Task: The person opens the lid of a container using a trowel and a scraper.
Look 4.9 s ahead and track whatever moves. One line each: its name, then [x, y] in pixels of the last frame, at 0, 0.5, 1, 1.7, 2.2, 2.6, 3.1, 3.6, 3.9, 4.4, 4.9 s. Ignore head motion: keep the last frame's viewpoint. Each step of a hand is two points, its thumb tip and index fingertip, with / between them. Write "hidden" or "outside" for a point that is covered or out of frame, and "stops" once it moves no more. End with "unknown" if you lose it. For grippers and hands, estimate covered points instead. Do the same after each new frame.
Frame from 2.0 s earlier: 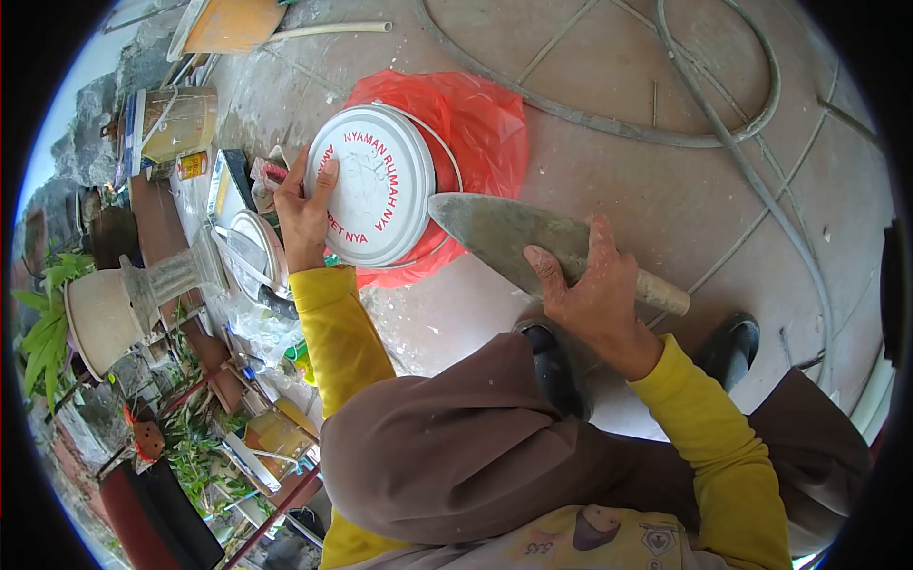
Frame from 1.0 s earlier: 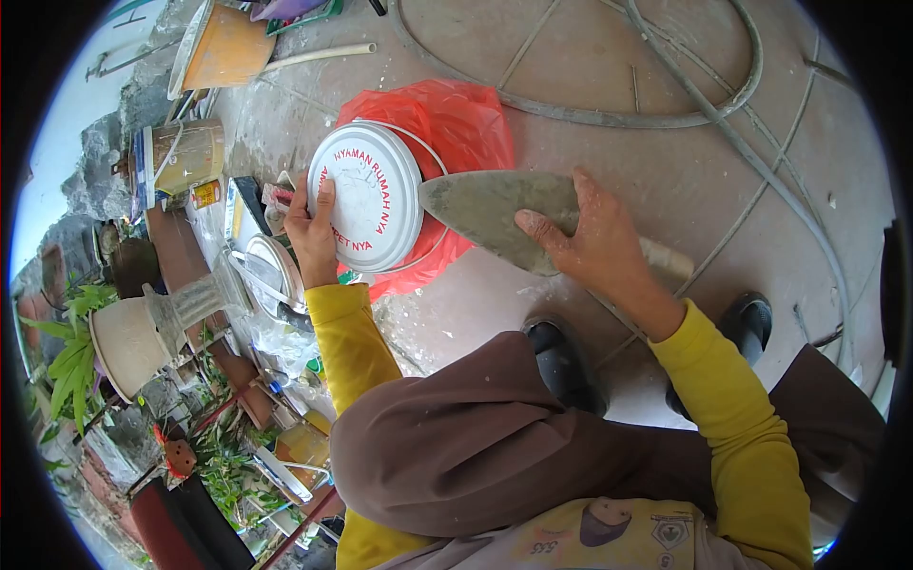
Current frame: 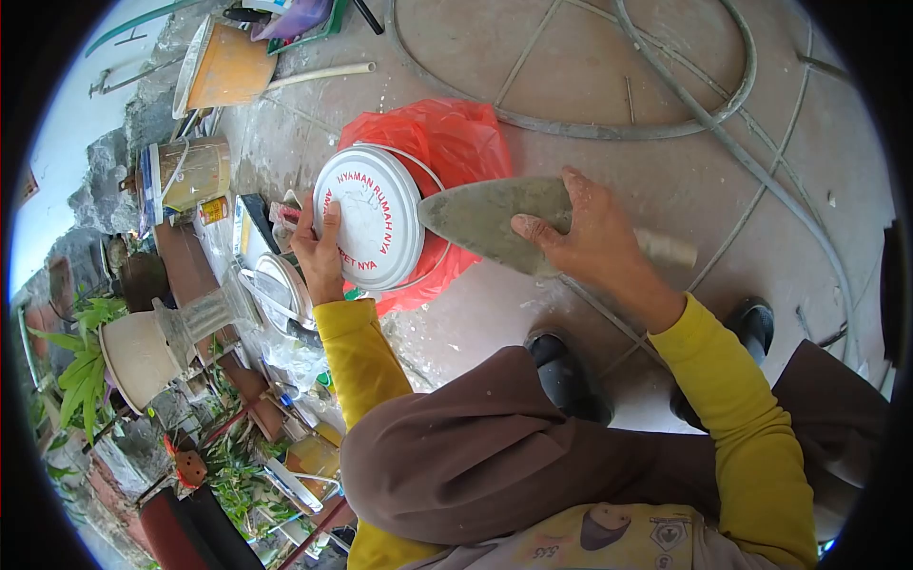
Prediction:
paint bucket with white lid and red lettering: [370, 217] [370, 217] [366, 219] [363, 214] [361, 215] [361, 214] [388, 205] [389, 211] [389, 211] [367, 213] [360, 217]
pointed trowel with wooden handle: [524, 224] [526, 223] [528, 216] [523, 194] [506, 157] [612, 234] [622, 237] [550, 201] [543, 206] [522, 198] [627, 227]
right hand: [522, 218]/[556, 181] [520, 217]/[551, 191] [528, 232]/[554, 199] [514, 204]/[547, 174] [511, 176]/[537, 150] [514, 227]/[535, 227] [530, 228]/[553, 216] [549, 220]/[568, 185] [540, 226]/[561, 190] [532, 229]/[551, 188] [536, 238]/[554, 233]

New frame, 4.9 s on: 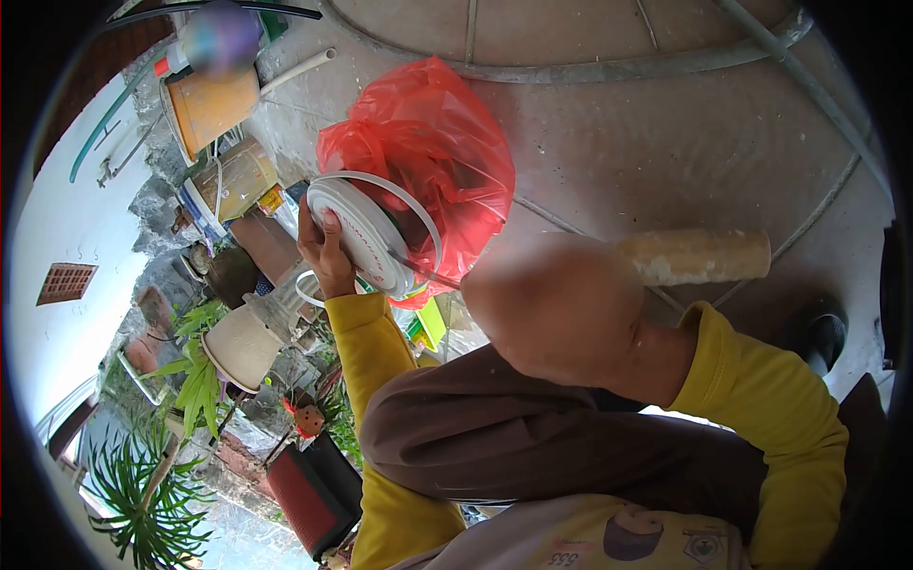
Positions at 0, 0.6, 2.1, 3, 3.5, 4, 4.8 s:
pointed trowel with wooden handle: [628, 259] [627, 292] [427, 197] [538, 292] [528, 294] [510, 312] [525, 283]
left hand: [323, 210]/[315, 185] [323, 211]/[317, 185] [328, 209]/[318, 182] [325, 241]/[334, 210] [322, 235]/[321, 202] [321, 228]/[325, 201] [322, 225]/[326, 201]
right hand: [495, 295]/[508, 297] [489, 311]/[509, 310] [428, 207]/[464, 159] [533, 313]/[572, 266] [529, 314]/[569, 268] [510, 332]/[551, 281] [524, 298]/[561, 268]

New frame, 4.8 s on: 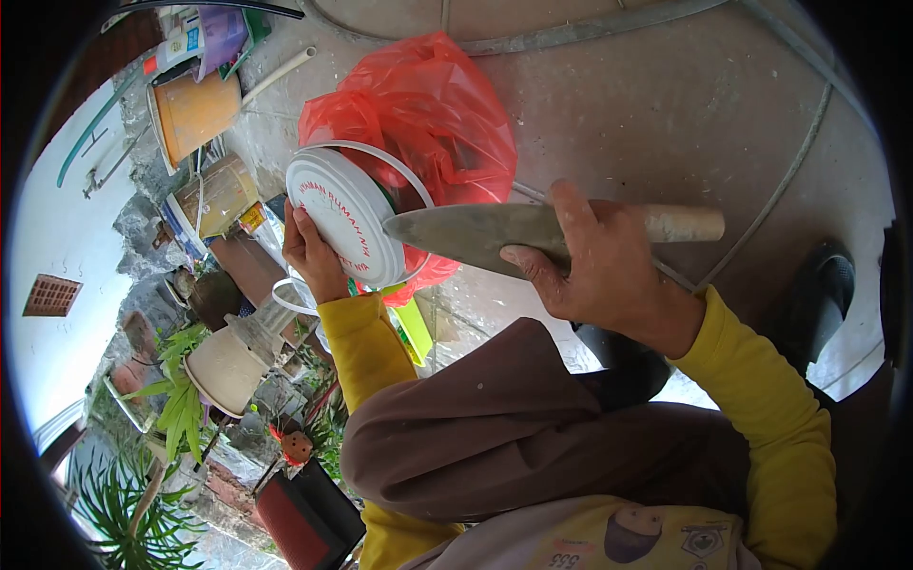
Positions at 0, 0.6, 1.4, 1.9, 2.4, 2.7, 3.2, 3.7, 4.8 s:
paint bucket with white lid and red lettering: [349, 217] [350, 215] [349, 214] [353, 211] [365, 200] [356, 214] stops
pointed trowel with wooden handle: [514, 235] [504, 254] [511, 238] [505, 266] outside outside [576, 41] outside [621, 1]
cleaver-like scraper with black handle: hidden hidden hidden [319, 310] [319, 310] [319, 310] [319, 310] [319, 310] [326, 357]
red plastic bag: [431, 131] [431, 131] [431, 131] [431, 131] [514, 136] [497, 174] [489, 138] stops
left hand: [295, 210]/[301, 188] [296, 210]/[299, 184] [295, 213]/[295, 192] [301, 222]/[295, 200] [310, 240]/[310, 221] [405, 318]/[409, 302] [383, 335]/[385, 321] [514, 354]/[515, 315] [355, 369]/[352, 364]
right hand: [514, 254]/[553, 214] [502, 285]/[542, 230] [514, 258]/[550, 187] [521, 270]/[538, 201] [551, 40]/outside [637, 10]/outside [666, 88]/[610, 27] [688, 20]/outside [277, 387]/[259, 375]

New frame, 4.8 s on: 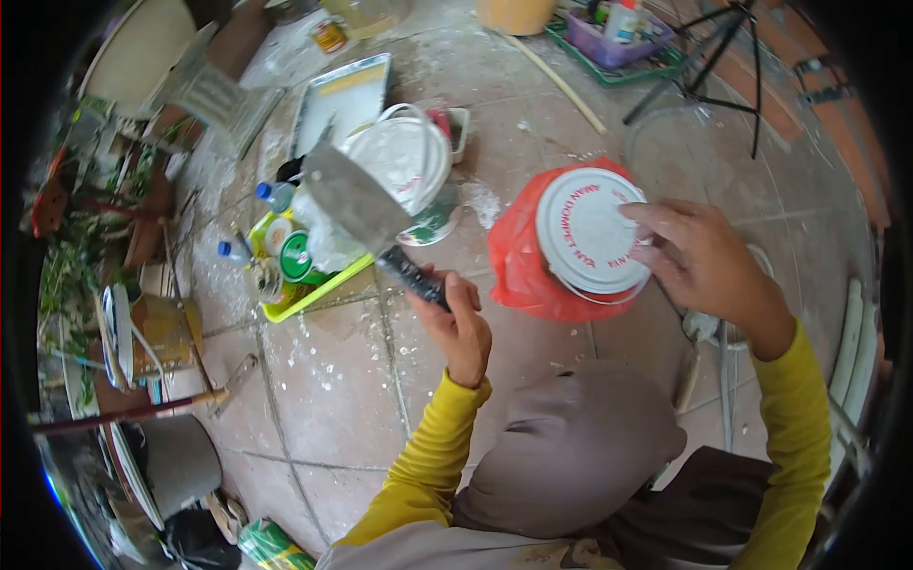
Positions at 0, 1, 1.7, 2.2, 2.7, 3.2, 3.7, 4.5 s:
paint bucket with white lid and red lettering: [592, 232] [592, 232] [580, 227] [563, 221] [578, 225] [582, 226] [584, 227] [597, 232]
cleaver-like scraper with black handle: [365, 211] [694, 292] [666, 328] [666, 327] [706, 319] [689, 326] [670, 328] [730, 282]
left hand: [449, 276]/[432, 265] [551, 227]/[532, 202] [527, 209]/[536, 198] [513, 216]/[522, 205] [528, 214]/[537, 202] [519, 207]/[538, 196] [523, 208]/[541, 199] [554, 213]/[553, 191]
right hand: [646, 253]/[630, 215] [718, 319]/[708, 317] [695, 351]/[680, 346] [695, 351]/[678, 345] [712, 357]/[721, 353] [686, 372]/[711, 356] [673, 374]/[695, 356] [713, 320]/[700, 325]

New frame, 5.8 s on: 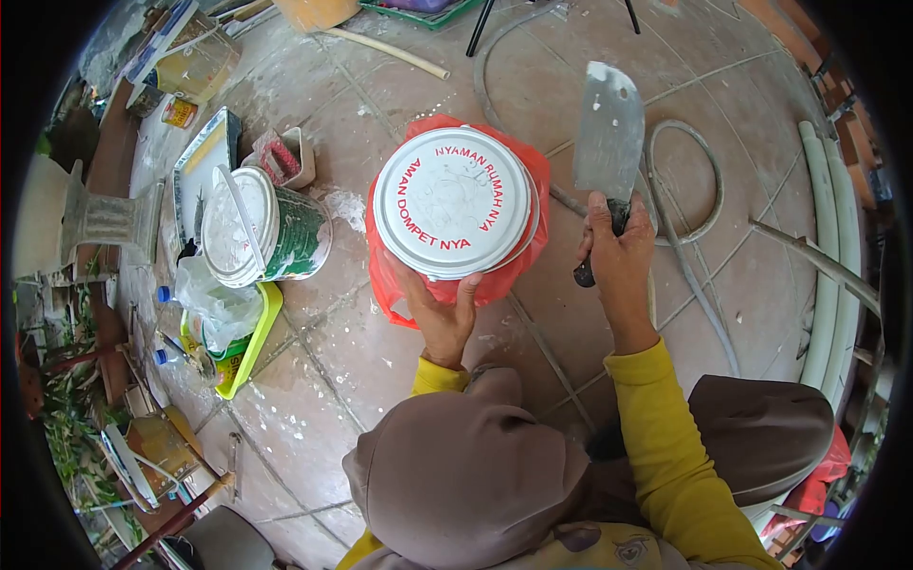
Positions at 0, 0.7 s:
left hand: [482, 272]/[393, 239] [469, 280]/[449, 256]

